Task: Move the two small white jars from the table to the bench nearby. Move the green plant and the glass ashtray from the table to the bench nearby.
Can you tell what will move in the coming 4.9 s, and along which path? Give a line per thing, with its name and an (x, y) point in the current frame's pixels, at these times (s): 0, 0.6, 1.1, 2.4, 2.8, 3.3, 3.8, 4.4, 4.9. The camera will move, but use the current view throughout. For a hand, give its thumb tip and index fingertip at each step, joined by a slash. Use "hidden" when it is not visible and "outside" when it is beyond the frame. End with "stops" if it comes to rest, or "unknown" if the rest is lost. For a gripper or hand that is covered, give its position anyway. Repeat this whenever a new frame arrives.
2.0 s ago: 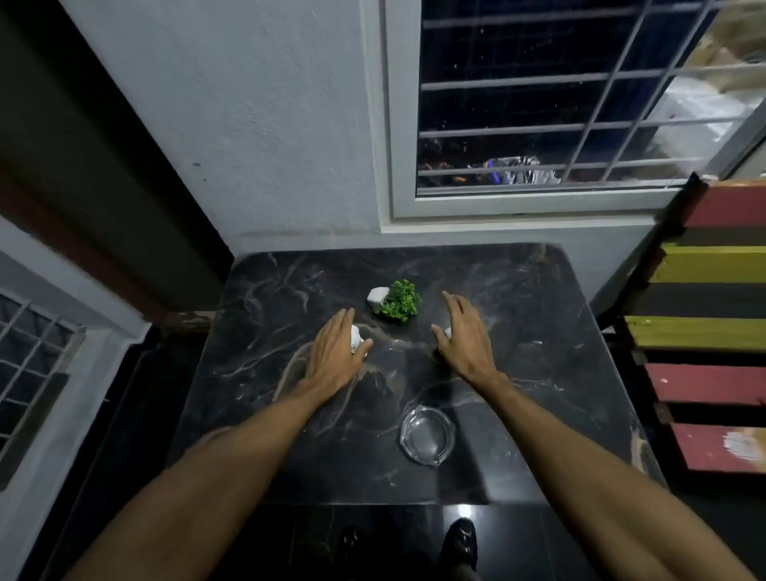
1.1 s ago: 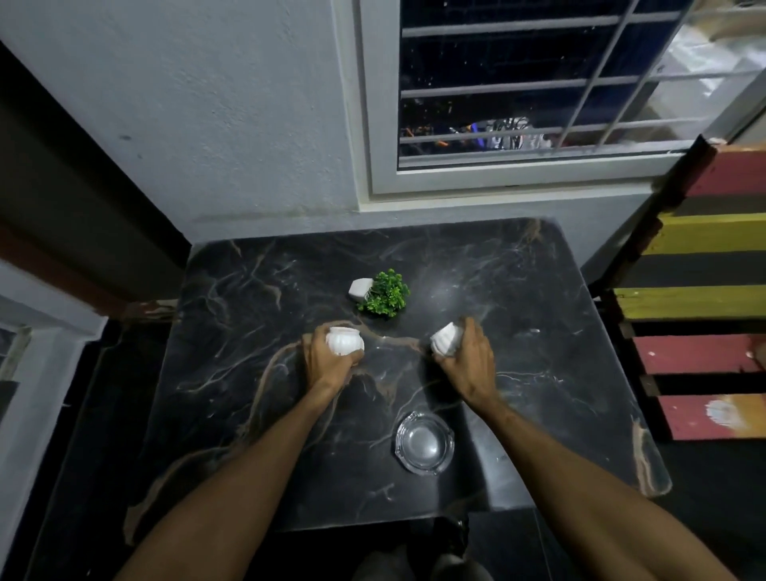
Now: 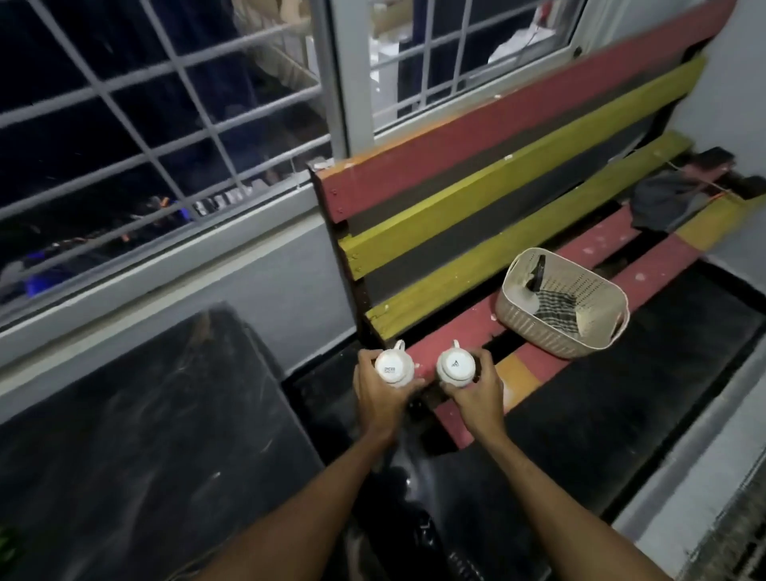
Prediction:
small white cup: (394, 367) (425, 347) stops
small white cup: (456, 365) (469, 333) (463, 332) stops
green plant in white pot: (7, 547) (7, 547) (7, 547) (7, 547) (7, 547) (7, 547) outside (215, 504) (419, 424)
glass ashtray: outside outside outside outside outside outside outside outside (505, 474)
left hand: (428, 381)/(386, 361) (449, 354)/(417, 344) (449, 354)/(415, 347) outside outside outside outside outside/(184, 535) (423, 467)/(409, 430)
right hand: (439, 387)/(461, 359) (461, 346)/(471, 325) (457, 344)/(465, 324) outside outside outside outside outside (533, 490)/(526, 479)

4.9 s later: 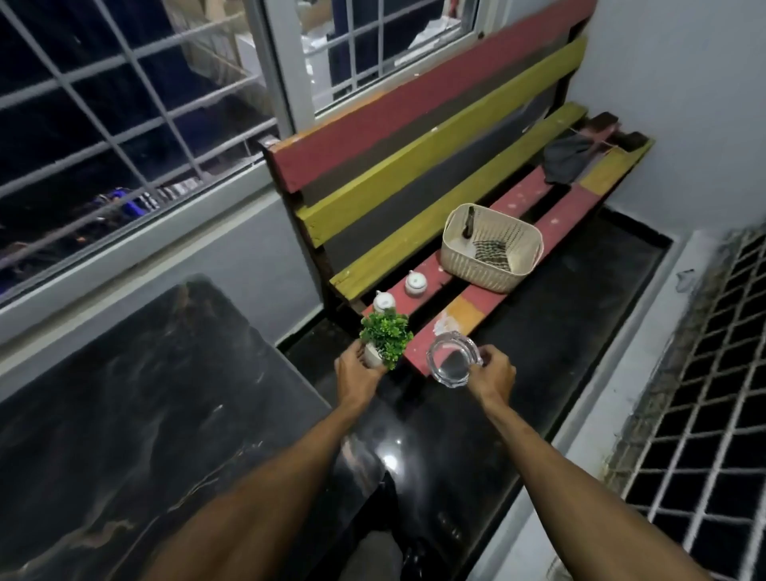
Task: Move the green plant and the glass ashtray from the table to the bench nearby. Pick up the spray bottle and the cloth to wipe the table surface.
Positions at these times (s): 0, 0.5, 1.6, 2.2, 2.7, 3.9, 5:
green plant in white pot: (384, 338) (421, 324) (433, 331) stops
glass ashtray: (454, 359) (468, 315) (461, 317) stops
white spray bottle with black nozzle: (464, 237) (464, 237) (464, 237) (464, 237) (470, 235) (390, 252) (68, 470)
checkered cloth: (492, 253) (492, 253) (492, 253) (492, 253) (491, 250) (418, 224) (166, 361)
left hand: (390, 363)/(377, 342) (427, 339)/(421, 327) (434, 363)/(416, 340) (467, 255)/(451, 240) (488, 236)/(464, 221) (390, 220)/(382, 229) (56, 439)/(15, 437)
right hand: (475, 365)/(469, 358) (486, 318)/(482, 315) (477, 318)/(482, 311) (508, 258)/(511, 247) (491, 261)/(497, 245) (427, 234)/(420, 225) (168, 374)/(175, 356)

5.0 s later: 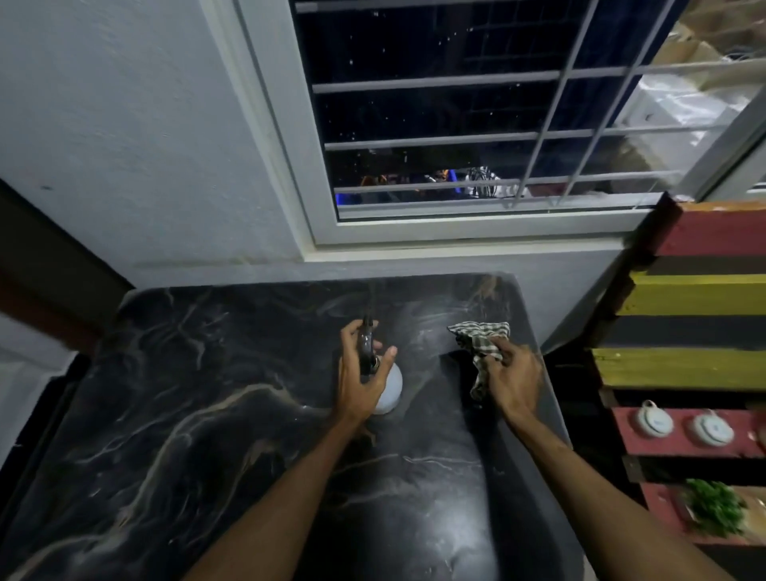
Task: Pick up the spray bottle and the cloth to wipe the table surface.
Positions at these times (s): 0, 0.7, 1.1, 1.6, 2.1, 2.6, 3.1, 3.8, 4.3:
white spray bottle with black nozzle: (378, 374) (378, 380) (414, 388) (391, 372) (392, 363) (407, 388) (278, 410) (113, 398) (60, 404)
checkered cloth: (481, 344) (508, 333) (518, 317) (452, 292) (444, 289) (497, 307) (418, 316) (225, 307) (141, 304)
left hand: (395, 349)/(373, 326) (414, 327)/(399, 350) (454, 332)/(440, 357) (415, 308)/(404, 335) (417, 303)/(409, 327) (432, 323)/(423, 348) (300, 337)/(298, 357) (131, 326)/(133, 347) (77, 332)/(71, 352)
right hand: (483, 359)/(486, 343) (509, 349)/(518, 334) (516, 328)/(522, 318) (451, 310)/(446, 293) (457, 312)/(444, 288) (500, 341)/(494, 311) (410, 346)/(416, 326) (214, 327)/(218, 304) (131, 323)/(129, 306)

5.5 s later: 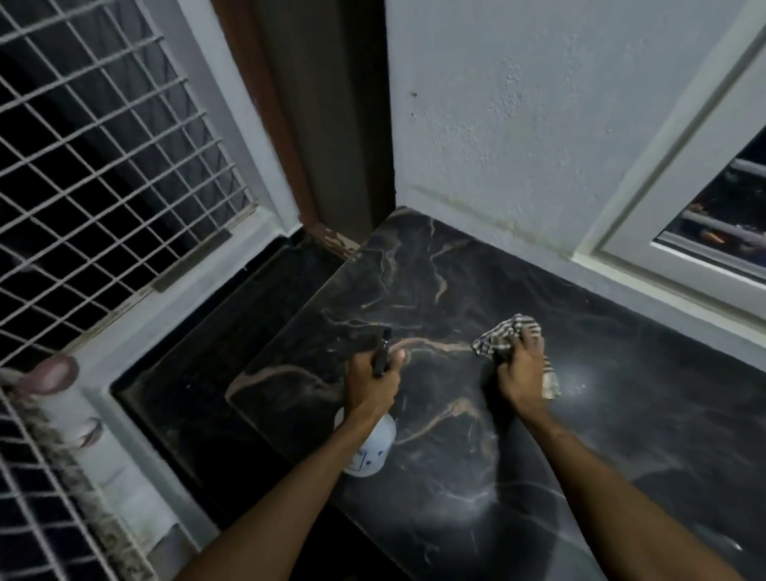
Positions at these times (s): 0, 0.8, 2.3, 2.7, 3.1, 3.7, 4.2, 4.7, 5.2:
white spray bottle with black nozzle: (369, 425) (256, 410) (342, 554) (287, 444) (266, 343) (295, 311) (380, 416) outside (299, 498)
checkered cloth: (515, 343) (329, 319) (466, 401) (357, 379) (381, 296) (387, 271) (573, 427) (695, 569) (462, 410)
left hand: (398, 354)/(398, 377) (280, 337)/(276, 357) (375, 456)/(366, 490) (324, 363)/(313, 388) (306, 285)/(291, 307) (340, 266)/(324, 284) (444, 375)/(425, 389) (507, 521)/(486, 544) (362, 436)/(338, 459)
right hand: (503, 373)/(502, 345) (321, 336)/(315, 322) (466, 450)/(445, 406) (372, 407)/(339, 376) (369, 318)/(366, 293) (380, 300)/(376, 272) (550, 463)/(554, 413) outside/(663, 551) (438, 432)/(441, 396)

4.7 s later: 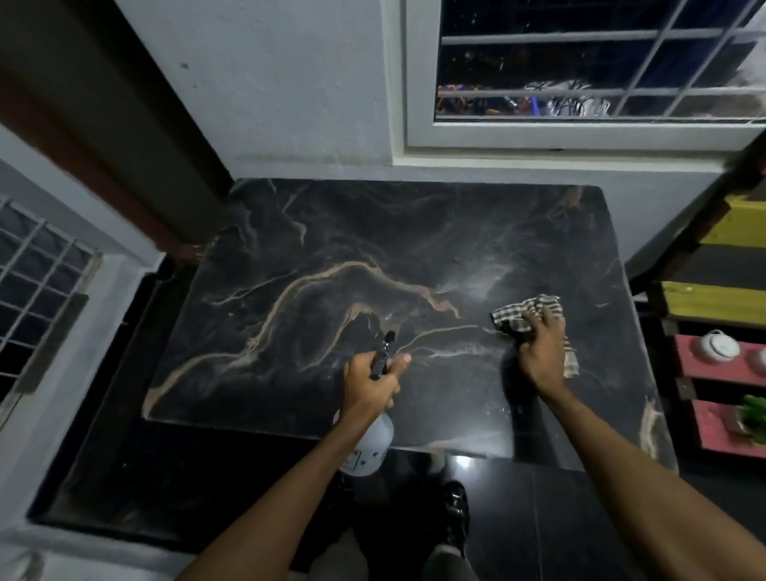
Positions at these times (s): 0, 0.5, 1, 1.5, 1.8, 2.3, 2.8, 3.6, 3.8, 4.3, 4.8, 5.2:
white spray bottle with black nozzle: (366, 428) (243, 436) (192, 448) (321, 466) (433, 477) (439, 433) (361, 362) (332, 305) (389, 320) (506, 421) (414, 501) (304, 491)
checkered cloth: (535, 322) (353, 309) (271, 393) (482, 377) (617, 379) (589, 353) (475, 294) (454, 252) (520, 266) (581, 358) (562, 346) (412, 340)
left hand: (403, 355)/(393, 376) (274, 362)/(263, 390) (229, 377)/(219, 401) (366, 397)/(349, 421) (485, 413)/(470, 433) (472, 362)/(456, 395) (396, 304)/(385, 321) (365, 257)/(354, 271) (427, 266)/(412, 284) (544, 356)/(526, 371) (449, 422)/(425, 452) (338, 414)/(316, 446)
right hand: (526, 355)/(519, 325) (343, 334)/(335, 309) (281, 424)/(246, 393) (478, 421)/(467, 368) (617, 420)/(610, 377) (563, 384)/(569, 343) (463, 317)/(461, 289) (449, 283)/(442, 251) (515, 297)/(505, 265) (605, 400)/(569, 357) (557, 376)/(545, 345) (394, 372)/(387, 344)

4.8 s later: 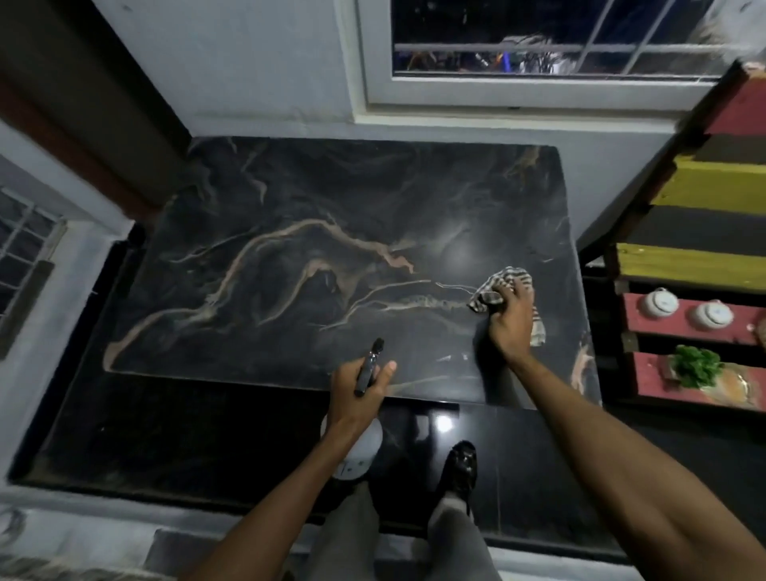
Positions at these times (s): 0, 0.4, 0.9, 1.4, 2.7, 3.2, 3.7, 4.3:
white spray bottle with black nozzle: (356, 431) (254, 426) (278, 425) (398, 441) (244, 412) (130, 430) (75, 431) (120, 325)
checkered cloth: (507, 297) (366, 293) (415, 341) (518, 379) (324, 303) (199, 305) (120, 324) (214, 220)
left hand: (392, 363)/(368, 389) (286, 357)/(267, 387) (315, 357)/(296, 381) (444, 383)/(425, 401) (266, 339)/(254, 371) (139, 360)/(137, 386) (76, 363)/(75, 380) (131, 266)/(127, 279)
right hand: (500, 324)/(493, 297) (349, 323)/(343, 298) (417, 378)/(407, 336) (519, 414)/(507, 369) (332, 330)/(309, 306) (203, 333)/(173, 311) (123, 340)/(105, 332) (224, 241)/(209, 225)

